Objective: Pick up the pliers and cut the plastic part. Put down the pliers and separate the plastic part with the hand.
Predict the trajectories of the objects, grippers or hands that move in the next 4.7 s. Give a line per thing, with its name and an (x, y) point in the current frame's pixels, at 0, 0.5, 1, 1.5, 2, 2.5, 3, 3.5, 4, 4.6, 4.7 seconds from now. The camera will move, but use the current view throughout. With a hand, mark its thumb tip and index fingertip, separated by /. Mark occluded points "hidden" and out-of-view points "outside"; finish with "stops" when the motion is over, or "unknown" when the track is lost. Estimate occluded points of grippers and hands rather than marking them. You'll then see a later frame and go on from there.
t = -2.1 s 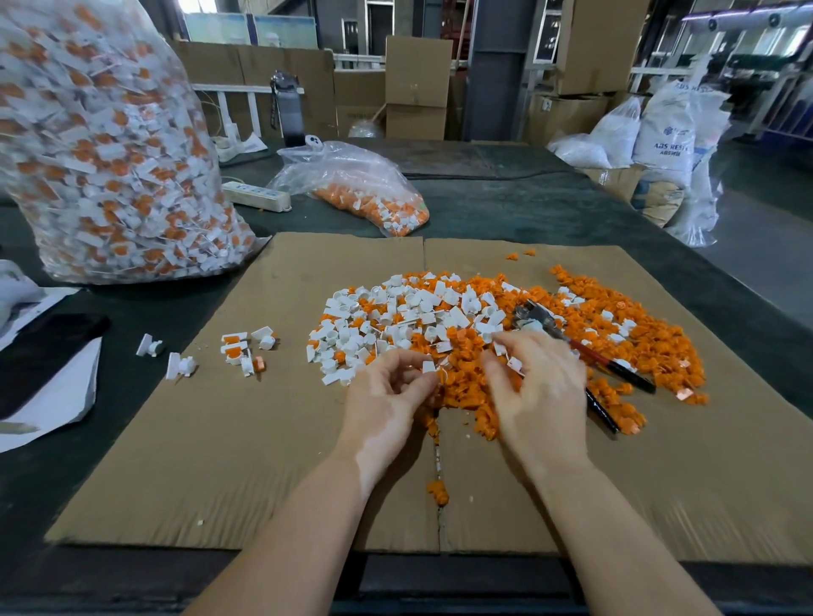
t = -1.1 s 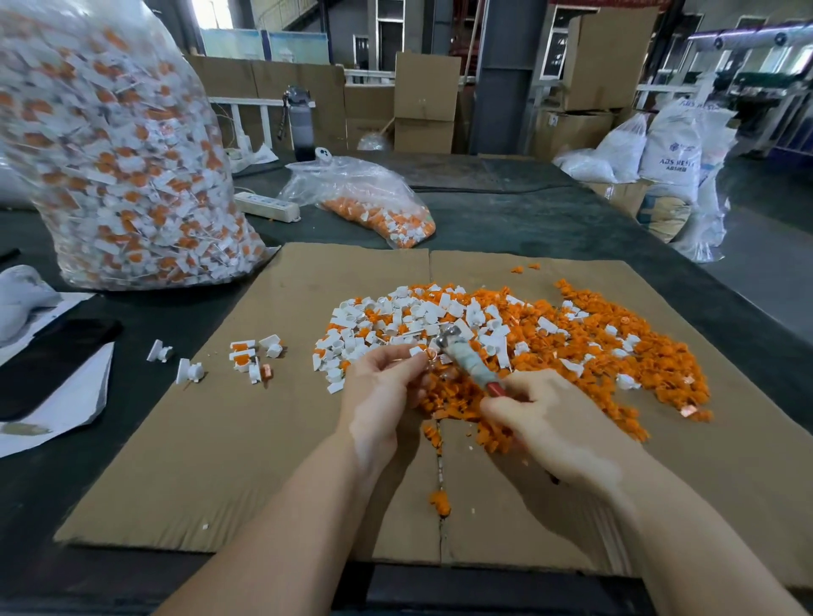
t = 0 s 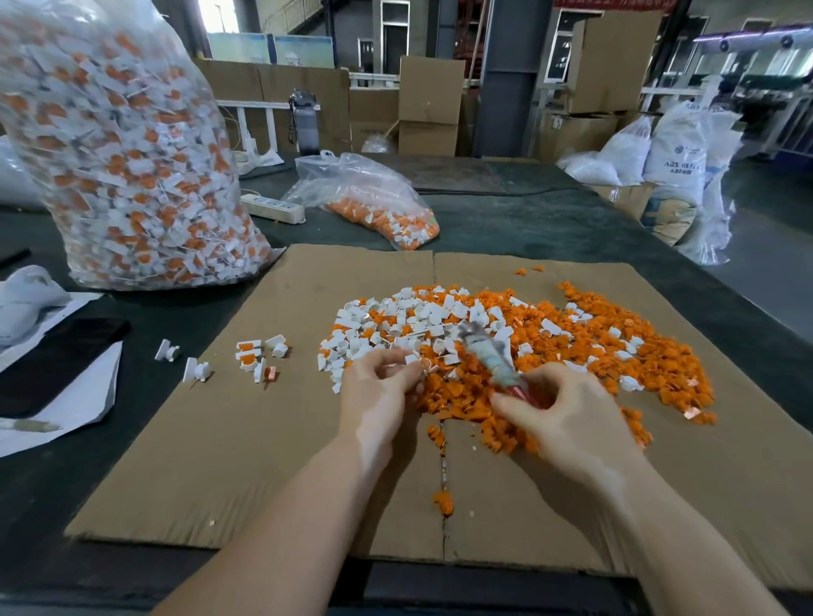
pliers with red and black handles: (514, 389) (564, 363) (583, 376) stops
white and orange plastic part: (414, 359) (424, 371) (438, 386) (438, 392) (289, 360) hidden hidden hidden hidden hidden hidden
left hand: (416, 362)/(414, 352) (414, 366)/(424, 349) (445, 397)/(449, 364) (445, 388)/(452, 368) (290, 363)/(288, 351) (372, 365)/(385, 352) (446, 403)/(446, 385) (426, 387)/(435, 375) (429, 380)/(436, 372) (456, 406)/(448, 390) (454, 408)/(448, 394)
right hand: (486, 391)/(513, 386) (526, 369)/(548, 333) (451, 393)/(445, 385) (450, 386)/(451, 385) (461, 384)/(459, 384) (430, 428)/(434, 421) (451, 397)/(446, 371) (485, 378)/(474, 365) (470, 383)/(466, 369) (484, 377)/(480, 368) (485, 378)/(480, 368)

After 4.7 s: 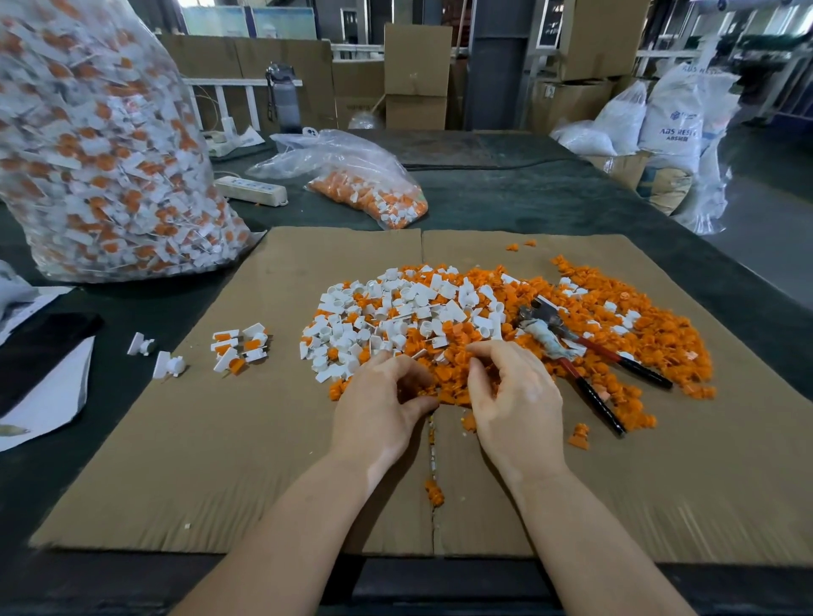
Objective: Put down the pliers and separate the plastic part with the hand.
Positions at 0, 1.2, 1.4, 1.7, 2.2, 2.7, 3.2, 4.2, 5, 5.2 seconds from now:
white and orange plastic part: hidden hidden hidden hidden (376, 331) (409, 372) (430, 362) stops
left hand: (444, 393)/(437, 379) (430, 386)/(428, 362) (429, 374)/(426, 356) (367, 332)/(371, 314) (369, 317)/(378, 316) (407, 378)/(407, 347) (431, 363)/(433, 362) (427, 364)/(429, 362) (434, 363)/(430, 366) (433, 362)/(427, 366)
right hand: (475, 360)/(470, 351) (470, 360)/(464, 350) (467, 362)/(463, 351) (468, 361)/(461, 352) (466, 362)/(458, 354) (464, 362)/(458, 352) (450, 370)/(454, 378) (438, 379)/(436, 351) (440, 380)/(437, 360) (458, 358)/(469, 330)

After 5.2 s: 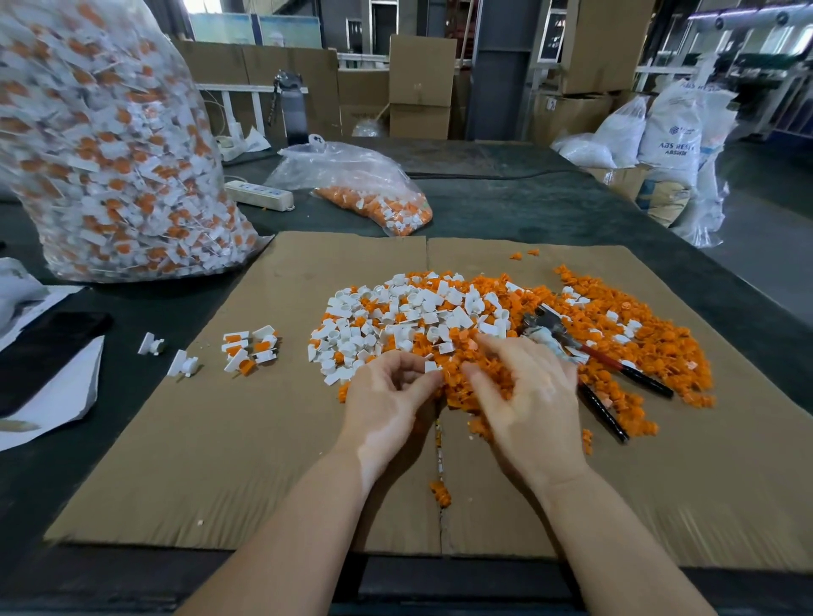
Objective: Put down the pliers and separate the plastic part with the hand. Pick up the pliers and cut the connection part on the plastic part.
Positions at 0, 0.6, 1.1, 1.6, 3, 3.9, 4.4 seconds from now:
pliers with red and black handles: (584, 361) (588, 357) (590, 364) (504, 359) (576, 365) (577, 372) (577, 372)
white and orange plastic part: (433, 367) (428, 361) (426, 361) (418, 337) (421, 359) (425, 377) (427, 379)
left hand: (441, 367)/(435, 371) (436, 361)/(431, 365) (435, 361)/(429, 365) (428, 339)/(426, 345) (414, 352)/(418, 338) (441, 383)/(445, 350) (440, 385)/(445, 353)
right hand: (466, 363)/(477, 337) (578, 361)/(603, 349) (560, 368)/(602, 358) (480, 356)/(500, 387) (539, 366)/(583, 353) (441, 382)/(436, 379) (443, 382)/(440, 378)

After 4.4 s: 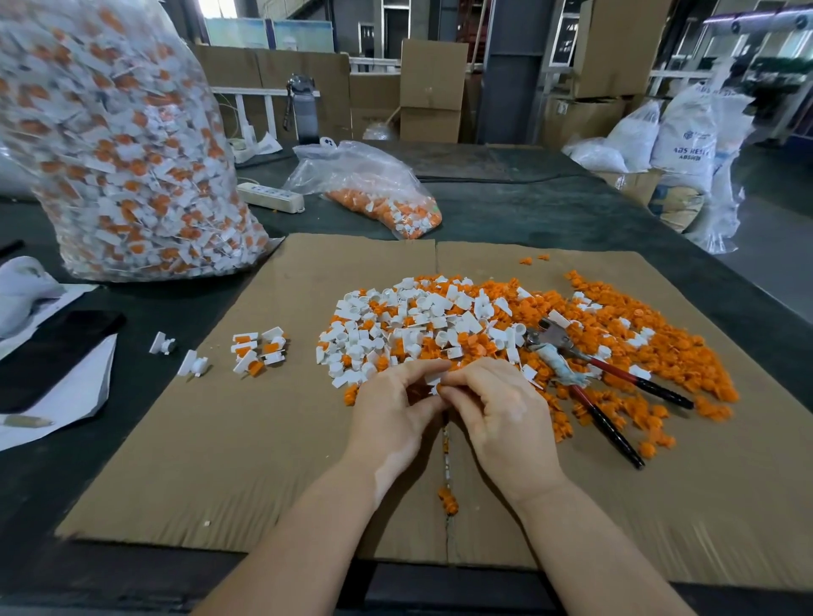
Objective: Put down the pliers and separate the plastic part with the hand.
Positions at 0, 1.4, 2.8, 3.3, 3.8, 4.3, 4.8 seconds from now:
white and orange plastic part: hidden hidden (439, 383) (434, 391) (432, 390) (446, 406) (453, 466)
left hand: (448, 390)/(453, 358) (311, 339)/(316, 324) (446, 401)/(450, 362) (448, 404)/(445, 381) (445, 406)/(439, 378) (460, 418)/(460, 387) (475, 492)/(477, 448)
right hand: (451, 387)/(448, 383) (447, 390)/(450, 393) (451, 388)/(446, 384) (447, 394)/(450, 399) (445, 394)/(442, 396) (462, 372)/(453, 380) (460, 377)/(457, 383)

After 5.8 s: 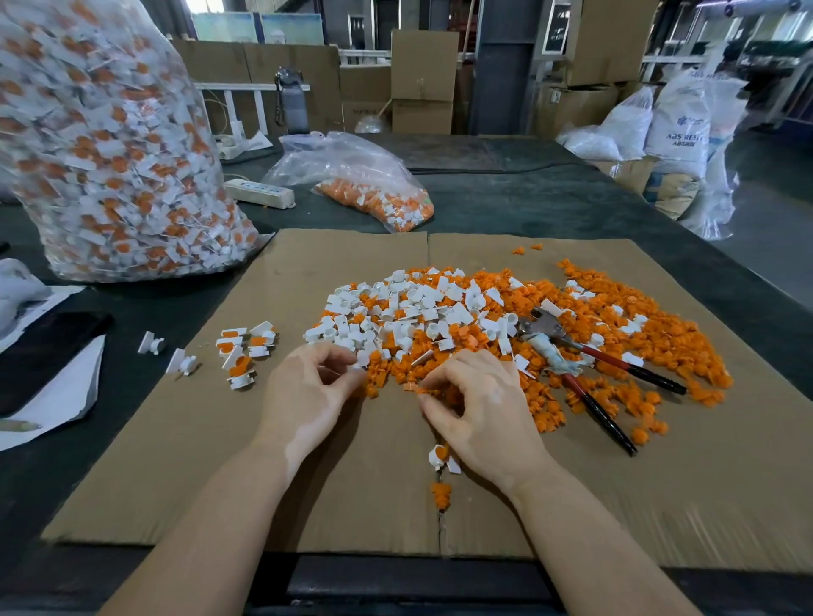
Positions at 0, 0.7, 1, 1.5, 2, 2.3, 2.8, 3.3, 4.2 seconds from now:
white and orange plastic part: hidden hidden hidden (424, 334) (436, 363) (441, 368) (433, 368) (433, 372) (432, 359)
left hand: (365, 364)/(360, 358) (398, 350)/(400, 351) (431, 349)/(428, 346) (420, 325)/(420, 332) (430, 363)/(431, 354) (437, 368)/(442, 364) (426, 368)/(438, 348) (432, 374)/(441, 356) (438, 360)/(436, 345)
right hand: (419, 394)/(423, 393) (449, 372)/(450, 359) (466, 367)/(458, 348) (468, 363)/(462, 345) (451, 370)/(458, 376) (451, 377)/(463, 396) (444, 382)/(444, 355) (444, 378)/(439, 359) (556, 373)/(592, 355)

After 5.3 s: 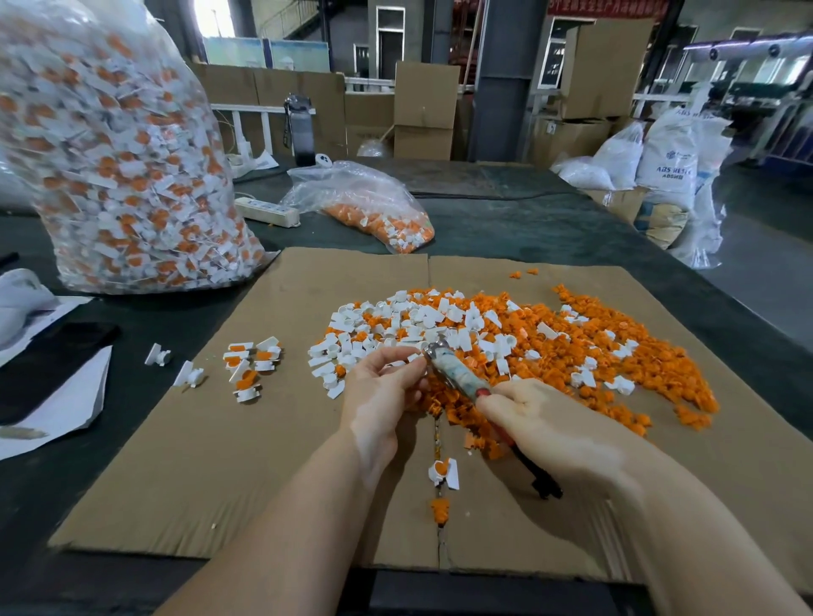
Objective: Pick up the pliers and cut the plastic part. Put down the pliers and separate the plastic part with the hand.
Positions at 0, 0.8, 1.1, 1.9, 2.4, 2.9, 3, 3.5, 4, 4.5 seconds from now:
pliers with red and black handles: (485, 396) (484, 403) (483, 403) (578, 396) stops
white and orange plastic part: (417, 358) (415, 361) (416, 359) (443, 377) (445, 384) (284, 368) (281, 371) (274, 377) stops
left hand: (424, 361)/(424, 350) (421, 367)/(418, 354) (421, 367)/(419, 354) (433, 374)/(437, 352) (445, 385)/(451, 367) (282, 369)/(283, 356) (291, 369)/(293, 351) (383, 389)/(386, 378) (445, 397)/(443, 370) (461, 414)/(469, 413)
right hand: (469, 390)/(493, 426) (452, 386)/(481, 417) (452, 393)/(479, 415) (481, 390)/(474, 362) (463, 386)/(459, 381) (467, 384)/(466, 389) (467, 384)/(466, 390) (463, 393)/(462, 392) (463, 392)/(453, 377) (484, 380)/(477, 360)

